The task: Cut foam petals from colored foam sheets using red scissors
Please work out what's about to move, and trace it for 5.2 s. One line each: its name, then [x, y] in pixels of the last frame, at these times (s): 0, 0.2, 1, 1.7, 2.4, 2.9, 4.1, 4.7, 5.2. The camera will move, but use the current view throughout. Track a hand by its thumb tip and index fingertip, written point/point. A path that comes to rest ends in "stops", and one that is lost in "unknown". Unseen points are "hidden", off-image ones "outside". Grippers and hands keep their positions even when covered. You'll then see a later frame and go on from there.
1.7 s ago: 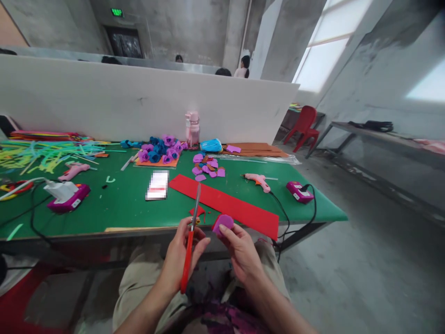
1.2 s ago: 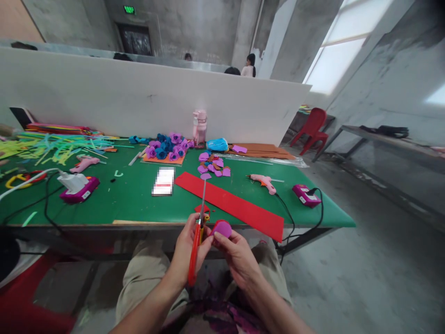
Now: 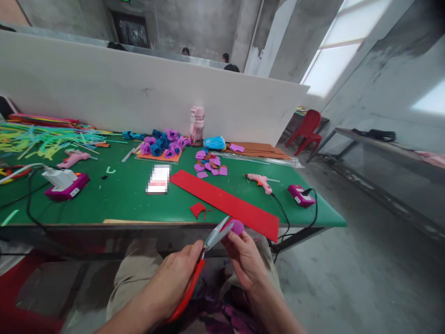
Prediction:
red and yellow scissors: [203, 252] [203, 252] [204, 254] [203, 257] [202, 259] [194, 253] [194, 254] [202, 258] [203, 258]
purple foam petal: [236, 227] [237, 228] [237, 228] [234, 229] [234, 231] [231, 232] [232, 237] [227, 245] [226, 248]
left hand: [191, 270]/[205, 251] [191, 271]/[205, 250] [194, 277]/[205, 260] [193, 285]/[203, 271] [194, 285]/[202, 273] [197, 268]/[199, 254] [193, 265]/[200, 250] [185, 278]/[201, 253] [188, 280]/[205, 254]
right hand: [227, 231]/[227, 226] [227, 232]/[228, 226] [227, 232]/[227, 226] [226, 234]/[224, 230] [225, 233]/[225, 231] [225, 235]/[225, 233] [233, 231]/[231, 231] [225, 238]/[223, 238] [224, 240]/[224, 242]

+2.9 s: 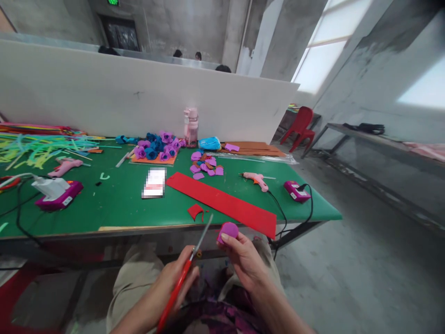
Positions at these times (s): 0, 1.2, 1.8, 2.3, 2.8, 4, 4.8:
red and yellow scissors: [193, 255] [193, 256] [201, 260] [203, 260] [203, 260] [189, 252] [188, 248]
purple foam petal: [229, 232] [230, 237] [226, 246] [224, 248] [224, 248] [221, 260] [208, 253]
left hand: [196, 270]/[198, 256] [192, 268]/[199, 252] [185, 281]/[200, 255] [188, 283]/[204, 255] [186, 287]/[202, 258] [204, 269]/[198, 251] [207, 256]/[195, 242]
right hand: [222, 235]/[222, 234] [231, 231]/[229, 231] [223, 238]/[221, 238] [221, 241]/[222, 242] [221, 241]/[220, 241] [214, 254]/[220, 257] [209, 254]/[211, 251]

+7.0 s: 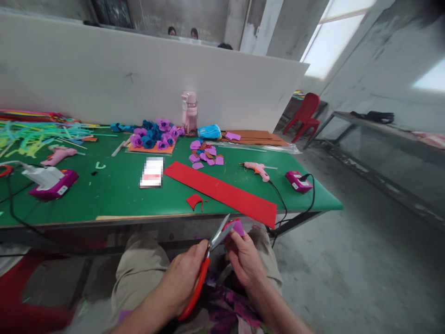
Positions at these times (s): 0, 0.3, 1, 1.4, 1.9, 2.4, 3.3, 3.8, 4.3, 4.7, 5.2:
red and yellow scissors: [209, 249] [210, 249] [210, 249] [209, 251] [201, 250] [204, 251] [203, 253] [193, 238] [192, 241] [194, 241] [190, 239]
purple foam petal: [237, 229] [239, 229] [239, 228] [237, 228] [236, 231] [236, 233] [235, 234] [222, 239] [213, 244] [211, 245] [208, 247]
left hand: [200, 267]/[212, 246] [200, 269]/[212, 245] [199, 267]/[211, 249] [199, 270]/[210, 255] [188, 263]/[202, 245] [192, 271]/[207, 252] [192, 277]/[201, 269] [207, 251]/[200, 231] [208, 249]/[199, 234] [206, 251]/[200, 236] [205, 251]/[197, 233]
right hand: [229, 229]/[229, 226] [230, 229]/[230, 225] [230, 228]/[229, 222] [229, 228]/[229, 224] [226, 233]/[226, 226] [226, 236]/[225, 226] [225, 235]/[225, 229] [216, 240]/[216, 239] [213, 242]/[211, 240] [215, 237]/[213, 239] [212, 239]/[209, 242]

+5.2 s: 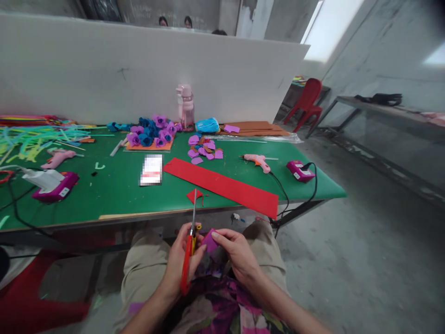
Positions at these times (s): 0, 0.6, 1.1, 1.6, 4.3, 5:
red and yellow scissors: [192, 233] [194, 223] [188, 229] [209, 237] [186, 193] [186, 193]
purple foam petal: [210, 240] [208, 252] [212, 243] hidden hidden hidden
left hand: [207, 244]/[198, 227] [195, 236]/[199, 222] [190, 238]/[190, 222] [207, 245]/[213, 229] [173, 201]/[181, 187] [174, 201]/[182, 188]
right hand: [213, 233]/[211, 235] [215, 232]/[201, 240] [217, 232]/[209, 229] [211, 244]/[208, 235] [223, 137]/[225, 137] [213, 143]/[215, 142]

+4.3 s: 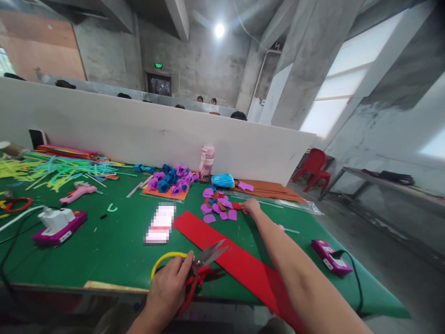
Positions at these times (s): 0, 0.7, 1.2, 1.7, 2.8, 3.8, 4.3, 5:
right hand: [241, 196]/[242, 195] [230, 200]/[232, 199] unknown

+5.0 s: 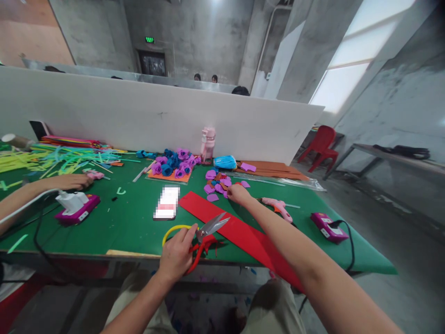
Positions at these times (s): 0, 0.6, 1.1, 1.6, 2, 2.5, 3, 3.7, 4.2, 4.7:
red and yellow scissors: [200, 233] [201, 233] [200, 234] [200, 235] [200, 235] [200, 234] [196, 248] [183, 266] [177, 271] [170, 270]
blue foam petal: hidden hidden hidden hidden [217, 176] [226, 185] [225, 275] [214, 295] [203, 302] [196, 300]
red foam scrap: [209, 240] [209, 240] [209, 240] [209, 240] [209, 240] [209, 240] [209, 240] [209, 240] [206, 241] [205, 260]
left hand: [185, 244]/[196, 226] [186, 244]/[197, 226] [186, 244]/[197, 226] [186, 245]/[197, 227] [188, 245]/[197, 227] [189, 242]/[197, 226] [213, 260]/[203, 240] [204, 278]/[191, 257] [196, 286]/[183, 263] [191, 286]/[179, 260]
right hand: [225, 196]/[226, 193] [229, 194]/[230, 192] [229, 191]/[231, 190] [211, 183]/[215, 182] [218, 175]/[219, 174] [228, 181]/[229, 186] [228, 262]/[222, 267] [227, 262]/[215, 275] [212, 238]/[208, 235] [207, 262]/[206, 257]

